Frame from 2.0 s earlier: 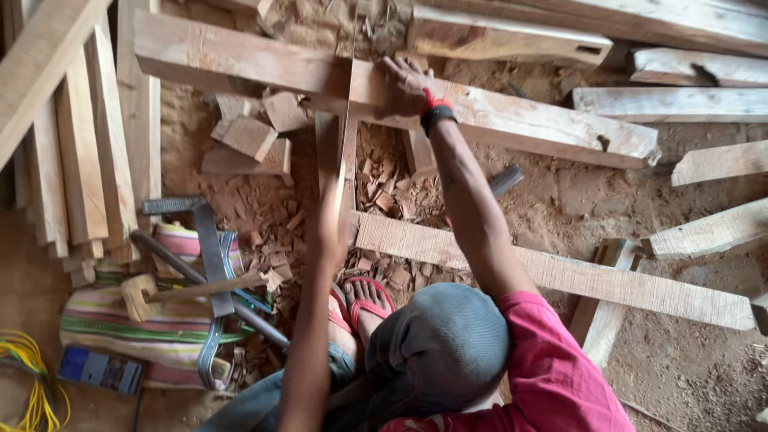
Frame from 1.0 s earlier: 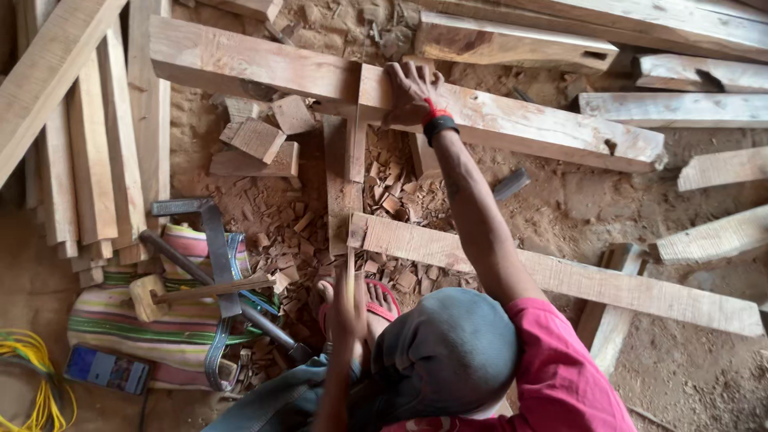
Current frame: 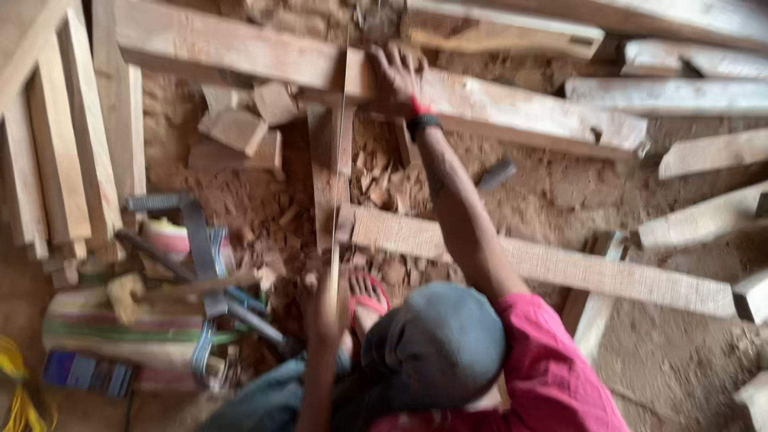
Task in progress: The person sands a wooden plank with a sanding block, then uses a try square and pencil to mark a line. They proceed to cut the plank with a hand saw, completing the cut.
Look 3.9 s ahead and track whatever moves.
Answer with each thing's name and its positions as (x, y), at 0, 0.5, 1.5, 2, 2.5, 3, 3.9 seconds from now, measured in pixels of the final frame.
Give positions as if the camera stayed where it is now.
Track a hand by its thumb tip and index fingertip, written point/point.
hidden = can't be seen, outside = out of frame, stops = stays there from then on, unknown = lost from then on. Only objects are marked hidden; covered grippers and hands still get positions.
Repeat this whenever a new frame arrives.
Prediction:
hand saw: (340, 180) (350, 50) (336, 218) (330, 158) (350, 31) (332, 209) (346, 99)
thick wooden beam with a knot hole: (382, 82) (385, 82) (374, 79) (367, 78) (388, 84) (388, 84) (378, 118)
left hand: (341, 265)/(329, 240) (350, 111)/(337, 82) (340, 264)/(336, 251) (340, 208)/(329, 191) (349, 118)/(341, 95) (342, 305)/(322, 287) (347, 173)/(339, 152)
right hand: (355, 115)/(367, 42) (353, 114)/(367, 43) (357, 114)/(365, 29) (350, 112)/(358, 33) (356, 108)/(365, 32) (357, 112)/(365, 43) (353, 146)/(366, 73)

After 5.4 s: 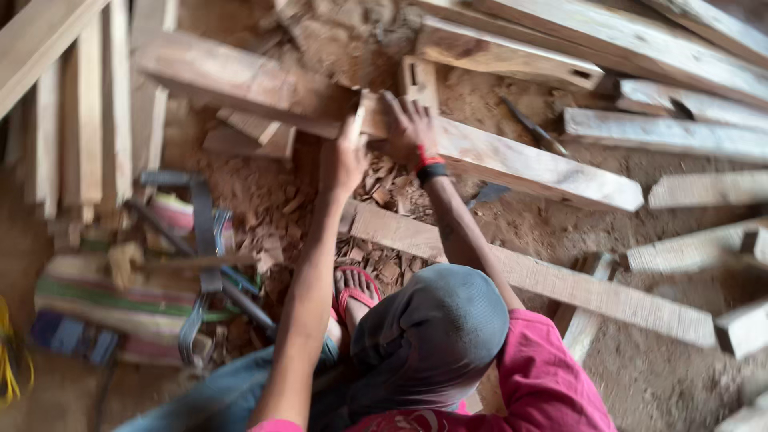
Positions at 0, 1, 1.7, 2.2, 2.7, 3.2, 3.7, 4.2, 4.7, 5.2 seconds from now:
hand saw: (362, 96) (336, 234) (332, 230) (353, 130) (359, 103) (342, 225) (337, 211) (360, 104) (349, 141) (325, 248)
thick wooden beam with a knot hole: (390, 125) (381, 128) (387, 128) (390, 124) (391, 125) (386, 127) (382, 125) (387, 125) (389, 126) (370, 124)
left hand: (360, 146)/(353, 118) (326, 359)/(316, 335) (327, 357)/(324, 336) (353, 180)/(346, 160) (354, 158)/(350, 137) (333, 337)/(332, 321) (326, 320)/(322, 302) (355, 159)/(347, 130) (338, 230)/(328, 212) (320, 349)/(309, 319)

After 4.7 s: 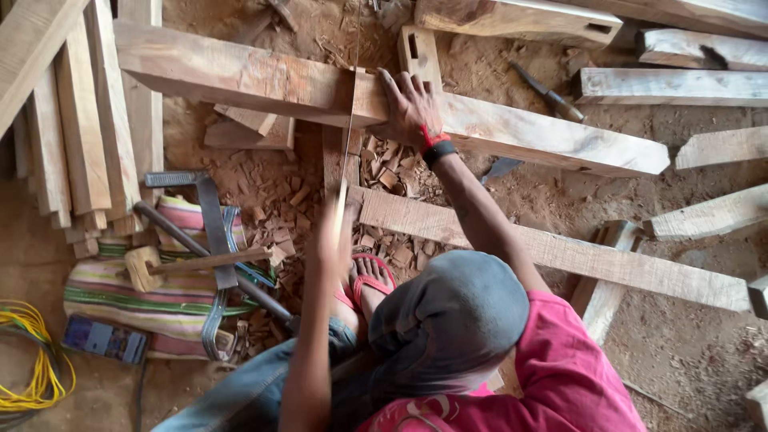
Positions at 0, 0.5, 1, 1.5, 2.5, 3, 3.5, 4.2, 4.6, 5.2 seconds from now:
hand saw: (350, 126) (335, 239) (336, 172) (350, 89) (345, 230) (350, 127) (355, 86) (354, 90) (340, 227) (339, 219)
thick wooden beam with a knot hole: (391, 106) (371, 105) (369, 99) (373, 100) (378, 104) (385, 101) (381, 101) (392, 103) stops
left hand: (347, 219)/(335, 201) (338, 340)/(325, 311) (342, 234)/(339, 221) (355, 143)/(346, 124) (351, 341)/(332, 319) (351, 207)/(339, 186) (354, 158)/(350, 145) (353, 153)/(343, 132) (342, 340)/(328, 316) (344, 318)/(333, 294)

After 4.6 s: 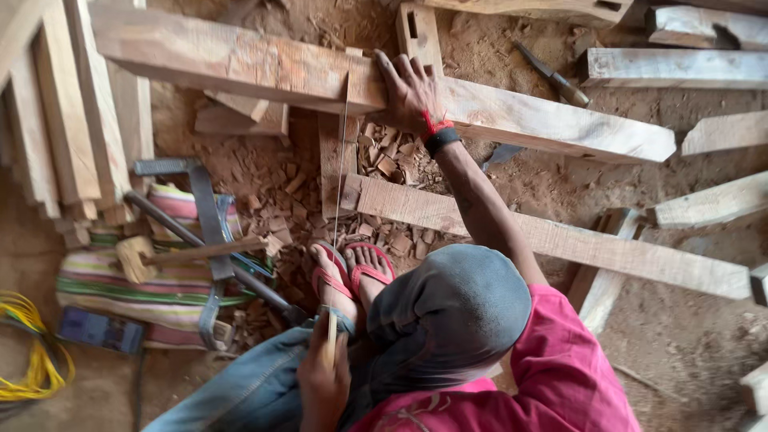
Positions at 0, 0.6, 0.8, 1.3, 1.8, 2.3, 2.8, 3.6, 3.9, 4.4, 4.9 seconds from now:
hand saw: (337, 216) (336, 208) (337, 225) (337, 228) (355, 202) (358, 170) (348, 174) (354, 190) (353, 179) (363, 195) (351, 179)
thick wooden beam with a knot hole: (384, 89) (386, 88) (379, 85) (376, 95) (382, 88) (387, 65) (382, 70) (379, 95) (379, 93) (417, 79) (378, 64)
left hand: (341, 330)/(327, 306) (343, 309)/(332, 285) (341, 339)/(328, 319) (337, 351)/(324, 334) (354, 338)/(343, 318) (362, 293)/(349, 265) (353, 296)/(338, 269) (357, 321)/(343, 293) (359, 307)/(343, 278) (369, 291)/(369, 263) (367, 285)/(356, 240)
right hand: (364, 120)/(378, 42) (365, 117)/(377, 39) (365, 120)/(380, 37) (366, 136)/(379, 55) (375, 115)/(378, 46) (397, 104)/(402, 20) (396, 102)/(396, 32) (396, 128)/(390, 59) (394, 114)/(387, 47) (415, 82)/(421, 50) (404, 68)/(417, 44)

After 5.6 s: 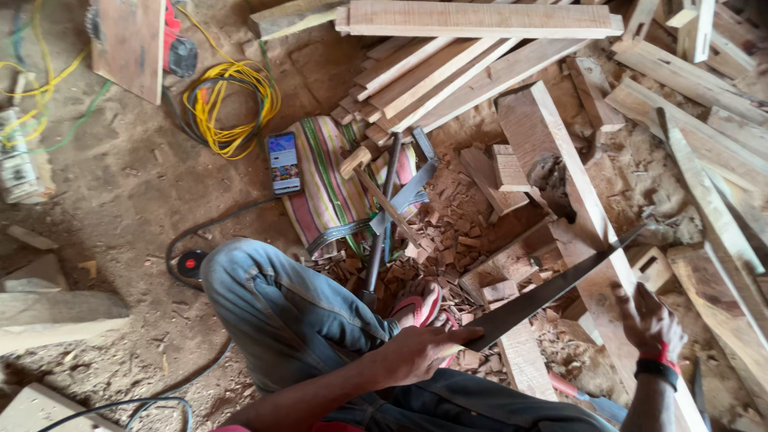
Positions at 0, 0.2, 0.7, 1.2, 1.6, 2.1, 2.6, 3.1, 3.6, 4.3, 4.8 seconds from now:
hand saw: (542, 295) (545, 294) (549, 293) (551, 291) (549, 293) (532, 301) (545, 300) (579, 280) (652, 238) (651, 235) (610, 255)
thick wooden beam with a knot hole: (602, 264) (606, 266) (609, 265) (609, 266) (612, 266) (624, 287) (597, 264) (594, 257) (600, 261) (604, 263) (606, 263)
left hand: (450, 357)/(480, 328) (454, 359)/(484, 328) (458, 357)/(489, 326) (459, 355)/(489, 325) (458, 354)/(488, 324) (446, 356)/(473, 339) (454, 369)/(470, 346) (492, 336)/(514, 312) (598, 273)/(621, 247) (590, 270)/(606, 250) (553, 302)/(565, 279)
right hand: (617, 290)/(641, 283) (622, 290)/(643, 286) (628, 288)/(641, 281) (628, 284)/(638, 278) (630, 283)/(637, 277) (620, 258)/(634, 240) (604, 251)/(622, 235) (591, 263)/(620, 247) (597, 257)/(624, 241) (605, 256)/(625, 243) (607, 248)/(622, 240)

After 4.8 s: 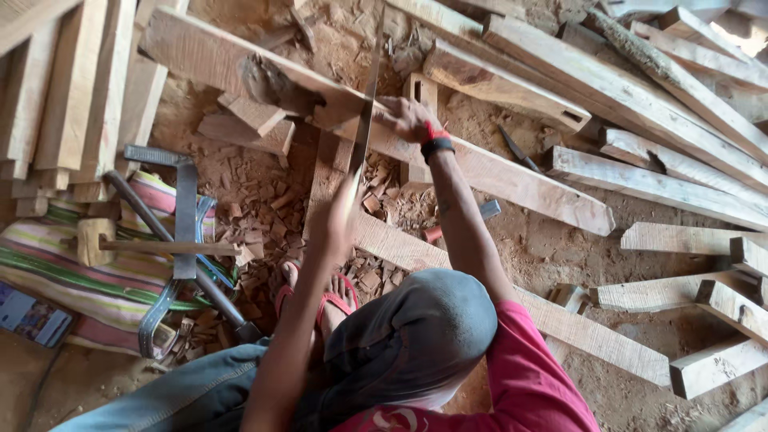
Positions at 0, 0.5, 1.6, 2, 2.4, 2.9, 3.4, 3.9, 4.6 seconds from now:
hand saw: (365, 120) (337, 224) (365, 118) (339, 214) (343, 198) (345, 214) (376, 95) (367, 116) (371, 105)
thick wooden beam with a knot hole: (378, 124) (377, 124) (385, 122) (383, 117) (382, 118) (384, 115) (389, 116) stops
left hand: (364, 192)/(355, 168) (318, 357)/(307, 335) (356, 194)/(347, 158) (326, 326)/(316, 299) (332, 295)/(327, 276) (327, 330)/(324, 305) (369, 149)/(361, 122) (356, 180)/(350, 155) (363, 165)/(358, 143)
right hand: (364, 113)/(375, 94) (376, 106)/(377, 95) (370, 105)/(380, 89) (370, 110)/(388, 87) (368, 140)/(389, 90) (369, 140)/(392, 88) (375, 139)/(391, 89) stops

